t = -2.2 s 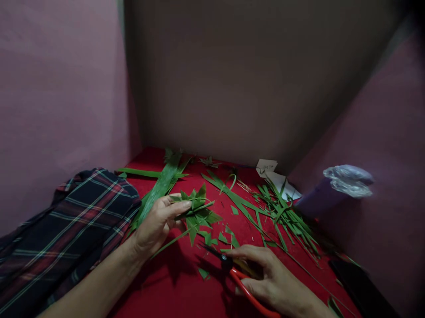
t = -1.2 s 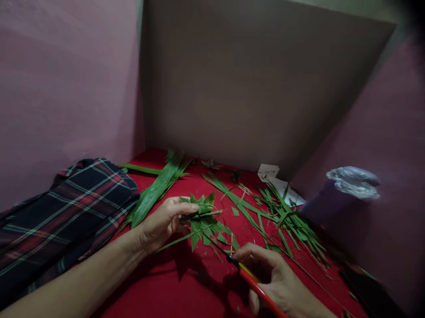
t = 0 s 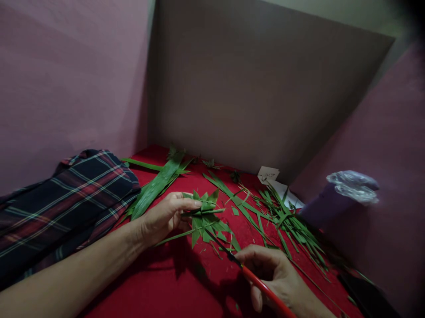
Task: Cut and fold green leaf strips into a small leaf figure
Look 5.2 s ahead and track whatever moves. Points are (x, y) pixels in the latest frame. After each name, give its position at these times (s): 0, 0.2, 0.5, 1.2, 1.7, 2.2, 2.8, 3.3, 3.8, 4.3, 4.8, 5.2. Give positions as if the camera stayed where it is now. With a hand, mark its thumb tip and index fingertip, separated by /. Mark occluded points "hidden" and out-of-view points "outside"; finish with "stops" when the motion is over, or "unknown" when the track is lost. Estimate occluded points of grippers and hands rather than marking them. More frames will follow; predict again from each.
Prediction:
green woven leaf figure: (204, 215) (204, 215) (203, 215) (204, 215) (205, 217) (205, 218) (204, 216) (203, 207) (203, 202) (207, 197) (221, 197) (247, 220)
scissors with red and yellow handles: (244, 269) (244, 268) (244, 268) (245, 269) (245, 271) (246, 272) (242, 276) (236, 256) (236, 246) (244, 245) (250, 255) (250, 255)
left hand: (203, 206)/(205, 212) (202, 205)/(204, 213) (203, 207)/(202, 214) (203, 207)/(206, 214) (203, 208)/(204, 216) (203, 209)/(205, 216) (202, 207)/(205, 213) (201, 200)/(204, 203) (202, 200)/(200, 199) (203, 198)/(199, 195) (218, 200)/(214, 198) (244, 220)/(241, 218)
right hand: (244, 292)/(236, 262) (245, 292)/(236, 264) (245, 292)/(235, 264) (247, 292)/(236, 265) (249, 295)/(237, 267) (245, 296)/(239, 271) (238, 305)/(237, 277) (242, 264)/(234, 245) (243, 256)/(235, 239) (256, 238)/(248, 234) (267, 235)/(256, 234) (288, 221)/(259, 228)

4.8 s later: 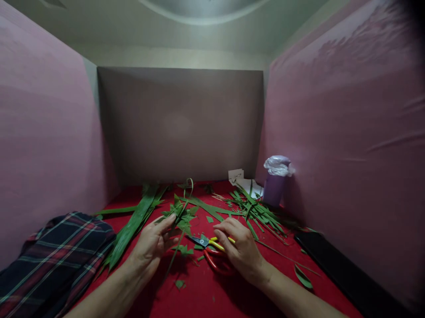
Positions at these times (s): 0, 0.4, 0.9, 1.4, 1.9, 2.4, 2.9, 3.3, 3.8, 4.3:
green woven leaf figure: (181, 216) (204, 225) (202, 231) (171, 225) (182, 230) (193, 242) (194, 241) (192, 241) (191, 247) (194, 230)
left hand: (178, 219)/(176, 218) (201, 226)/(200, 226) (198, 227)/(199, 227) (167, 221)/(164, 222) (177, 228)/(182, 228) (188, 240)/(193, 238) (189, 245)/(193, 234) (186, 245)/(183, 241) (183, 241)/(186, 233) (178, 239)/(183, 223)
right hand: (219, 230)/(214, 233) (229, 214)/(219, 228) (222, 220)/(222, 238) (227, 255)/(221, 259) (210, 237)/(209, 237) (206, 239)/(209, 243) (206, 245)/(208, 242) (223, 220)/(227, 233) (214, 242)/(212, 244) (212, 246)/(213, 254)

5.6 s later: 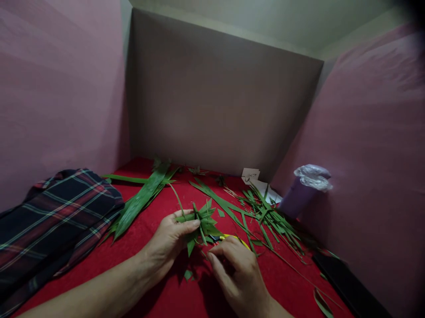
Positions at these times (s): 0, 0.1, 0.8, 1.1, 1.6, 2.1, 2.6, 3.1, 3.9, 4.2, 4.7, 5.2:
green woven leaf figure: (201, 224) (201, 225) (207, 236) (207, 238) (208, 239) (208, 239) (206, 232) (213, 245) (213, 239) (213, 240) (214, 241) (215, 243)
left hand: (202, 224)/(200, 215) (202, 223)/(202, 217) (207, 234)/(208, 228) (207, 235)/(210, 229) (209, 236)/(212, 230) (210, 237)/(212, 231) (207, 231)/(207, 224) (213, 249)/(210, 234) (212, 243)/(208, 234) (213, 243)/(209, 236) (212, 242)/(211, 236) (212, 238)/(209, 234)
right hand: (214, 256)/(210, 262) (213, 259)/(209, 265) (222, 216)/(223, 226) (224, 223)/(227, 231) (225, 224)/(227, 231) (223, 224)/(226, 233) (227, 221)/(229, 230) (232, 219)/(231, 226) (233, 216)/(235, 228) stops

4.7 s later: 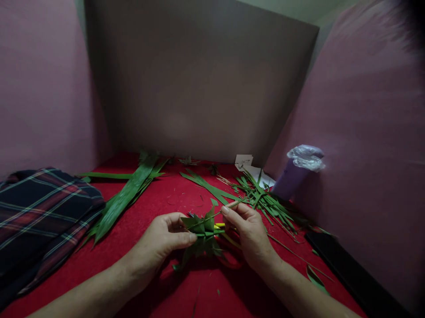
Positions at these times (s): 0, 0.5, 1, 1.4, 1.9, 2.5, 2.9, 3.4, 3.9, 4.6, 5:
green woven leaf figure: (203, 234) (205, 237) (206, 238) (206, 239) (206, 239) (203, 254) (203, 255) (206, 242) (206, 241) (207, 236) (201, 225)
left hand: (201, 236)/(200, 230) (201, 232)/(198, 228) (201, 227)/(198, 234) (200, 228)/(197, 235) (200, 230)/(198, 236) (203, 233)/(200, 239) (203, 233)/(200, 239) (199, 231)/(194, 239) (198, 233)/(191, 242) (197, 228)/(194, 243) (192, 222)/(188, 234)
right hand: (223, 207)/(226, 215) (223, 207)/(226, 217) (222, 208)/(226, 218) (223, 209)/(226, 220) (224, 209)/(226, 218) (216, 216)/(218, 227) (216, 217)/(219, 226) (222, 210)/(226, 220) (222, 210)/(226, 219) (226, 208)/(230, 219) (224, 206)/(221, 212)

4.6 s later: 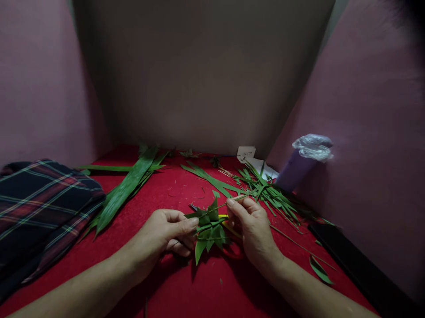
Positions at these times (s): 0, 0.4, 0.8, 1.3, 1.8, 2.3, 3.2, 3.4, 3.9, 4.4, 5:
green woven leaf figure: (209, 227) (202, 217) (198, 207) (196, 208) (199, 208) (199, 208) (193, 223) (192, 224) (177, 210) (166, 202) (179, 214)
scissors with red and yellow handles: (224, 223) (224, 223) (224, 223) (224, 223) (224, 223) (224, 223) (224, 223) (224, 223) (224, 223) (217, 227) (236, 214)
left hand: (199, 219)/(195, 234) (194, 213)/(190, 225) (190, 206)/(187, 216) (189, 205)/(185, 216) (190, 205)/(187, 219) (190, 207)/(188, 218) (192, 217)/(189, 209) (193, 220)/(189, 211) (181, 205)/(184, 200) (168, 197)/(175, 197) (181, 206)/(178, 189)
right hand: (229, 199)/(232, 210) (226, 197)/(223, 203) (227, 197)/(224, 206) (220, 204)/(222, 214) (219, 204)/(224, 213) (221, 202)/(224, 212) (213, 212)/(218, 222) (212, 214)/(217, 223) (226, 199)/(224, 212) (230, 236)/(227, 236) (239, 242)/(228, 208)

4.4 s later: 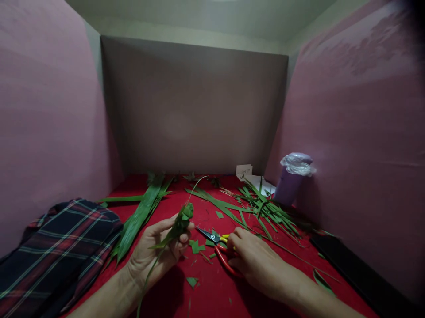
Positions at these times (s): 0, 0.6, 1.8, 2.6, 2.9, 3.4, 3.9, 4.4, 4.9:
green woven leaf figure: (179, 226) (189, 236) (204, 254) (205, 254) (205, 254) (194, 236) (186, 228) (189, 231) (190, 231)
scissors with red and yellow handles: (222, 246) (236, 232) (235, 244) (234, 246) (233, 246) (237, 242) (233, 245) stops
left hand: (180, 221)/(186, 221) (190, 228)/(187, 214) (208, 246)/(204, 236) (208, 247)/(204, 238) (208, 246)/(204, 238) (198, 229)/(191, 223) (189, 222)/(181, 214) (192, 225)/(185, 217) (193, 226)/(186, 218)
right hand: (235, 254)/(233, 255) (243, 258)/(230, 227) (236, 264)/(230, 245) (230, 265)/(231, 248) (230, 266)/(231, 247) (237, 257)/(234, 245) (232, 268)/(234, 250) (238, 269)/(232, 250) (234, 265)/(233, 250)

